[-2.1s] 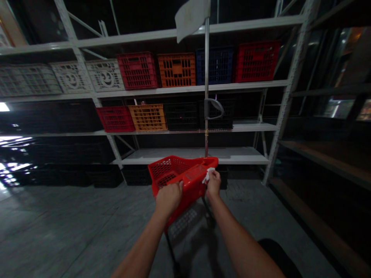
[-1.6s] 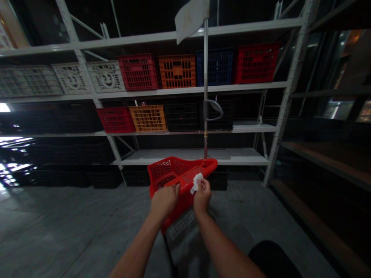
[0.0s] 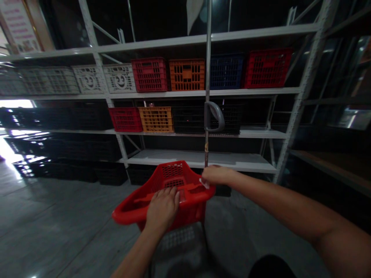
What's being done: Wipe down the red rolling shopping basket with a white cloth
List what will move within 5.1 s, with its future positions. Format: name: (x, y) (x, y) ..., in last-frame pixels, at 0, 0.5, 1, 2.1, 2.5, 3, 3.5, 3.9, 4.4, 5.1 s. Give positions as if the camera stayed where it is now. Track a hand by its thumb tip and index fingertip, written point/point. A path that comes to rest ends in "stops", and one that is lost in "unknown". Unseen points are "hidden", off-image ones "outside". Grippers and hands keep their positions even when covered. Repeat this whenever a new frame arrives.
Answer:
red rolling shopping basket: (173, 199) (172, 197) (175, 195) (176, 194) (176, 194) (176, 195) (175, 194) (170, 196) (169, 198) (165, 200)
white cloth: (204, 183) (199, 187) (193, 191) (214, 175) (212, 188) (212, 183) (209, 179) (204, 160) (190, 194) (181, 151)
left hand: (179, 194)/(177, 190) (179, 192)/(178, 188) (182, 190)/(180, 187) (183, 189)/(181, 184) (182, 189)/(180, 184) (186, 186)/(182, 182) (177, 190)/(175, 184) (158, 192)/(161, 187) (194, 205)/(187, 200) (186, 210)/(183, 206)
right hand: (208, 180)/(206, 183) (202, 187)/(204, 187) (192, 198)/(191, 192) (215, 177)/(215, 179) (213, 190)/(215, 187) (211, 184)/(210, 186) (208, 176)/(209, 179) (207, 159)/(206, 160) (189, 196)/(194, 192) (176, 141)/(184, 140)

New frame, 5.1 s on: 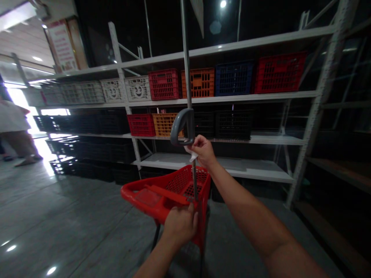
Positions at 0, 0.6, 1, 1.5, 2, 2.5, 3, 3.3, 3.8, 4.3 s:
red rolling shopping basket: (177, 201) (185, 200) (202, 204) (207, 214) (208, 219) (207, 218) (206, 215) (208, 216) (207, 212) (209, 210)
white cloth: (192, 155) (195, 203) (197, 207) (180, 183) (178, 186) (181, 181) (177, 185) (178, 192) (180, 207) (194, 206)
left hand: (196, 212)/(193, 209) (189, 214)/(188, 208) (181, 216)/(183, 208) (183, 209)/(171, 214) (174, 212)/(160, 220) (176, 214)/(162, 223) (177, 212)/(165, 221) (178, 212)/(165, 221) (177, 208)/(164, 215) (177, 201)/(166, 207)
right hand: (188, 145)/(196, 145) (191, 206)/(195, 196) (195, 208)/(192, 209) (186, 188)/(179, 182) (183, 191)/(175, 190) (188, 182)/(181, 180) (180, 189)/(175, 189) unknown

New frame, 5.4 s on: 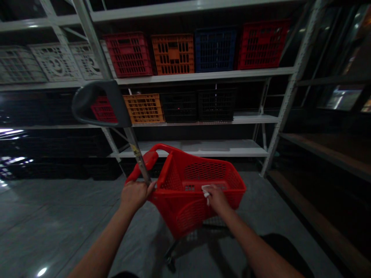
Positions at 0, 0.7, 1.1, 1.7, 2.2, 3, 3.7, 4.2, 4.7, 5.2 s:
white cloth: (206, 192) (225, 191) (232, 191) (241, 190) (242, 187) (168, 203) (191, 232) (200, 249) (195, 245) (182, 232)
left hand: (155, 183)/(144, 189) (154, 183)/(143, 190) (155, 183)/(144, 190) (152, 182)/(140, 191) (153, 182)/(142, 190) (148, 184)/(144, 183) (190, 234)/(191, 225) (199, 251)/(201, 244) (190, 244)/(193, 238) (182, 227)/(175, 214)
right hand: (210, 194)/(202, 189) (224, 193)/(218, 190) unknown

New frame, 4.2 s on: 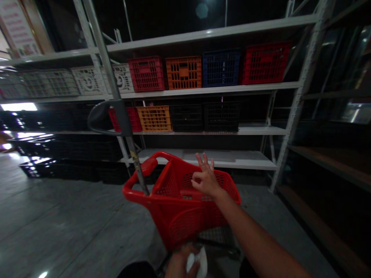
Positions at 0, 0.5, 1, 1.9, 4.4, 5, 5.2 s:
white cloth: (198, 263) (194, 258) (181, 241) (190, 239) hidden hidden (201, 258)
left hand: (197, 265)/(199, 258) (188, 257)/(191, 250) (181, 236)/(175, 222) (183, 233)/(181, 221) unknown
right hand: (194, 181)/(195, 183) (193, 186)/(194, 188) (189, 232)/(186, 227) (200, 216)/(196, 228) unknown

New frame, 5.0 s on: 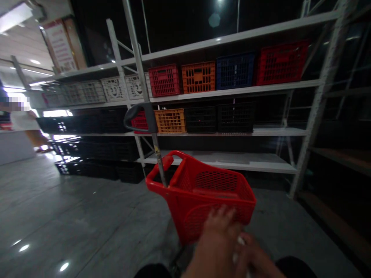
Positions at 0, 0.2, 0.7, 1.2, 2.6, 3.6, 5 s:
red rolling shopping basket: (203, 197) (203, 197) (203, 197) (202, 197) (204, 196) (199, 197) (187, 199)
white cloth: hidden (228, 246) (215, 229) (180, 183) (175, 188) (238, 199) (228, 223)
left hand: (240, 253)/(237, 232) (218, 230)/(213, 210) (208, 226)/(205, 229) (169, 175)/(164, 175) (171, 179)/(167, 182) (165, 179)/(163, 182) (204, 208)/(188, 201)

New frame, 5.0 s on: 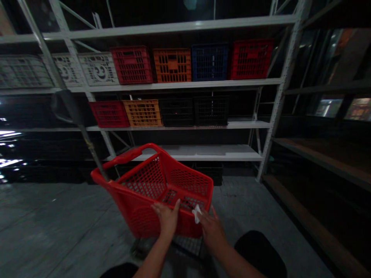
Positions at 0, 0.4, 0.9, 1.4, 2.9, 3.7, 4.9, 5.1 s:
red rolling shopping basket: (159, 195) (162, 194) (169, 190) (175, 187) (174, 189) (174, 190) (171, 197) (171, 197)
white cloth: (197, 213) (205, 201) (188, 217) (177, 223) (205, 188) (198, 198) (183, 227) (186, 204)
right hand: (204, 220)/(194, 210) (214, 209)/(203, 201) (197, 224)/(188, 216) (179, 235)/(172, 224) (208, 188)/(208, 191) (200, 198)/(200, 200) (185, 225)/(184, 225) (190, 201)/(188, 204)

